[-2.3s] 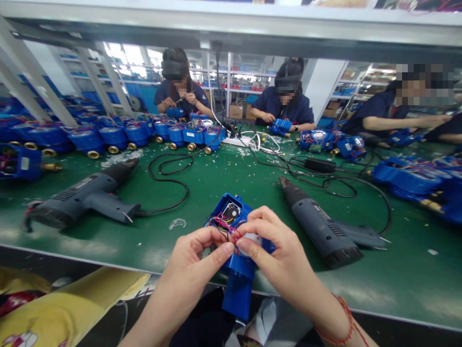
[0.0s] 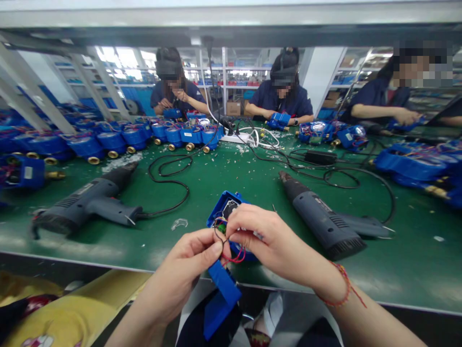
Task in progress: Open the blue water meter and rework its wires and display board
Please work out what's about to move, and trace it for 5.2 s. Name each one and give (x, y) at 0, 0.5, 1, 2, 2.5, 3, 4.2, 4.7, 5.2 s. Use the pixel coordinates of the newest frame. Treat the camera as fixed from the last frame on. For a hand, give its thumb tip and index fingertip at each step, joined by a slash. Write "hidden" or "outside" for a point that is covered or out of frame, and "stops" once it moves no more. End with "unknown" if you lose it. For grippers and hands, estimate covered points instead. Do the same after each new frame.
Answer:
blue meter cover with display board: (221, 295) (218, 294) (220, 292) (224, 293) (226, 295) (236, 289) (231, 291) (216, 289) (215, 294)
left hand: (231, 244)/(230, 259) (227, 238)/(226, 254) (228, 239)/(227, 257) (230, 238)/(231, 258) (231, 242)/(233, 258) (231, 247)/(241, 255) (229, 244)/(239, 242) (220, 232)/(222, 245) (216, 229)/(219, 252)
right hand: (229, 233)/(229, 245) (233, 232)/(236, 245) (236, 242)/(227, 242) (234, 243)/(229, 245) (239, 234)/(235, 239) (242, 253)/(229, 242) (252, 229)/(245, 232) (256, 276)/(257, 290) (230, 234)/(225, 243)

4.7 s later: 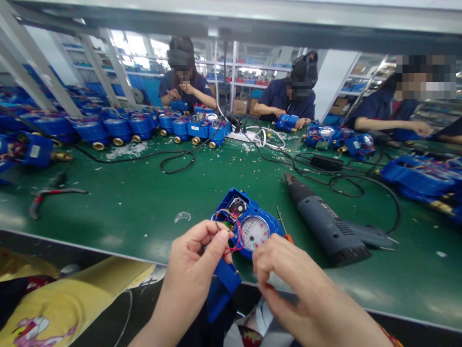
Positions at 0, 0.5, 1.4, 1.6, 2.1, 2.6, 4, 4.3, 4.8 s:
blue water meter body with wires: (247, 226) (244, 225) (244, 224) (240, 221) (242, 225) (245, 227) (238, 220) (237, 221) (245, 220)
blue meter cover with display board: (223, 286) (223, 291) (216, 282) (218, 286) (205, 288) (198, 274) (217, 263) (211, 263) (218, 258)
left hand: (229, 229)/(231, 243) (225, 226)/(227, 249) (233, 239)/(228, 232) (235, 242)/(232, 236) (219, 238)/(218, 249) (201, 234)/(202, 257) (229, 272)/(214, 238) (227, 271)/(207, 234) (230, 272)/(215, 229)
right hand: (265, 276)/(267, 291) (241, 232)/(235, 240) (243, 229)/(240, 237) (229, 239)/(235, 251) (246, 212)/(244, 221) (231, 207)/(235, 218) (227, 234)/(234, 252) (225, 260)/(223, 256) (233, 253)/(234, 273)

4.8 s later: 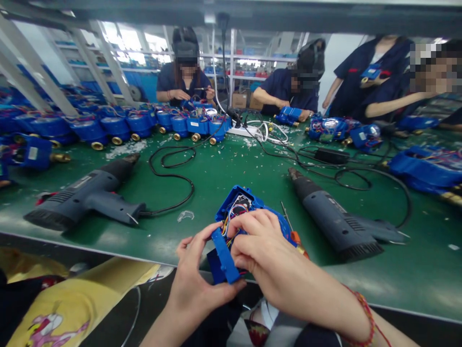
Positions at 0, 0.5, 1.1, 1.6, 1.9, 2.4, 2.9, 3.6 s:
blue meter cover with display board: (223, 258) (220, 257) (221, 255) (222, 254) (223, 254) (225, 255) (229, 256) (235, 262)
left hand: (237, 272)/(220, 228) (235, 276)/(216, 228) (238, 273)/(216, 226) (241, 272)/(218, 225) (240, 274)/(217, 227) (238, 269)/(218, 226) (232, 264)/(224, 231) (234, 270)/(233, 237)
right hand: (240, 253)/(241, 274) (251, 243)/(245, 257) (258, 267)/(240, 267) (245, 253)/(235, 263) (243, 255)/(238, 270) (250, 252)/(241, 261) (276, 231)/(264, 236) (265, 226)/(256, 233)

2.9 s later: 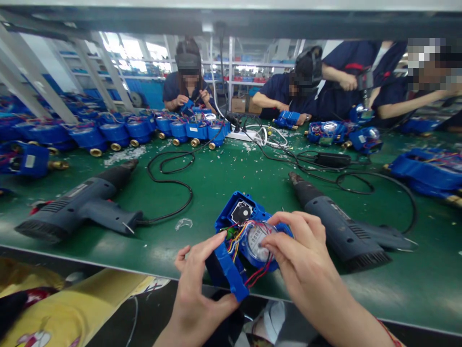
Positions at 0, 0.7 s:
left hand: (232, 276)/(223, 241) (234, 282)/(232, 248)
right hand: (277, 242)/(265, 246) (266, 236)/(256, 245)

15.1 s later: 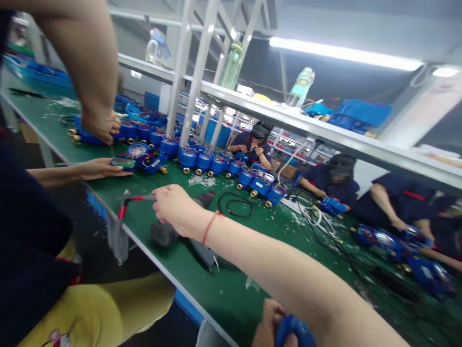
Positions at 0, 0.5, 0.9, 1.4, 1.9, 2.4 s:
blue meter cover with display board: hidden hidden (289, 341) outside outside outside

